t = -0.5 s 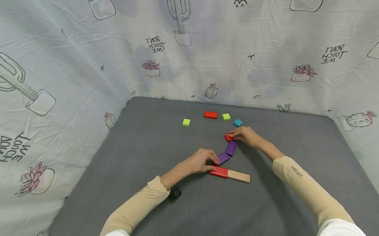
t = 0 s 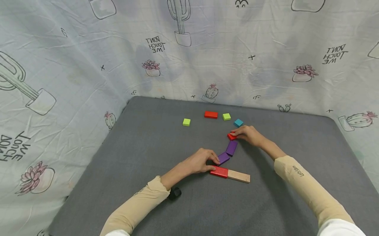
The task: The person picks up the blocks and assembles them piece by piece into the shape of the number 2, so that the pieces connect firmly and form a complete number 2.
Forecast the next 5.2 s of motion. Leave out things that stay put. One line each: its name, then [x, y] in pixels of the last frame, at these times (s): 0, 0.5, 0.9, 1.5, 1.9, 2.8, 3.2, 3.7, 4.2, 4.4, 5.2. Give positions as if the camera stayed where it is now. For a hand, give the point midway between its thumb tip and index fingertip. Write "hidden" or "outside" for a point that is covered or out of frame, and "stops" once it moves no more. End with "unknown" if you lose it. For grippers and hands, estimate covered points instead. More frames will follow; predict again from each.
teal square block: [239, 123] [239, 123] [239, 123] [237, 122] [239, 116] [224, 118] [228, 122] [226, 131] stops
right hand: [234, 136] [233, 138] [234, 134] [236, 121] [238, 117] [222, 119] [226, 123] [224, 130] stops

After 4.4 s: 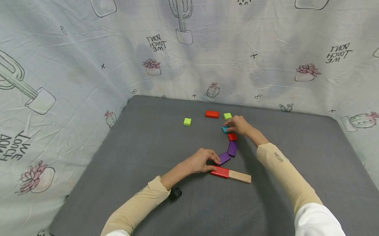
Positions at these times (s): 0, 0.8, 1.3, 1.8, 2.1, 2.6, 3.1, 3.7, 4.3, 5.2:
lime green square block: [227, 116] [227, 116] [227, 116] [227, 120] [227, 120] [232, 109] [226, 106] [220, 113] [218, 125] [217, 129]
right hand: [224, 129] [224, 130] [230, 116] [226, 118] [227, 121] [232, 110] [226, 107] [219, 115] [218, 127] [215, 129]

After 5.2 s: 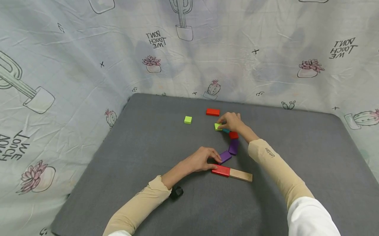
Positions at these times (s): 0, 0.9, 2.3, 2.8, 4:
red rectangular block: [213, 112] [213, 112] [216, 102] [214, 101] [207, 130]
right hand: [216, 127] [217, 121] [217, 103] [215, 103] [206, 129]

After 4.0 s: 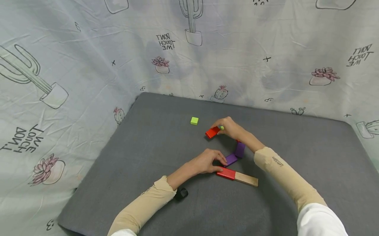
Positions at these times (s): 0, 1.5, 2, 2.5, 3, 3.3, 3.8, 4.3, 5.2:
lime green square block: [194, 121] [194, 121] [194, 121] [194, 121] [196, 117] [198, 113] [200, 111] [202, 117] [204, 142]
right hand: [212, 131] [213, 133] [212, 123] [194, 121] [195, 118] [198, 114] [200, 112] [201, 118] [202, 142]

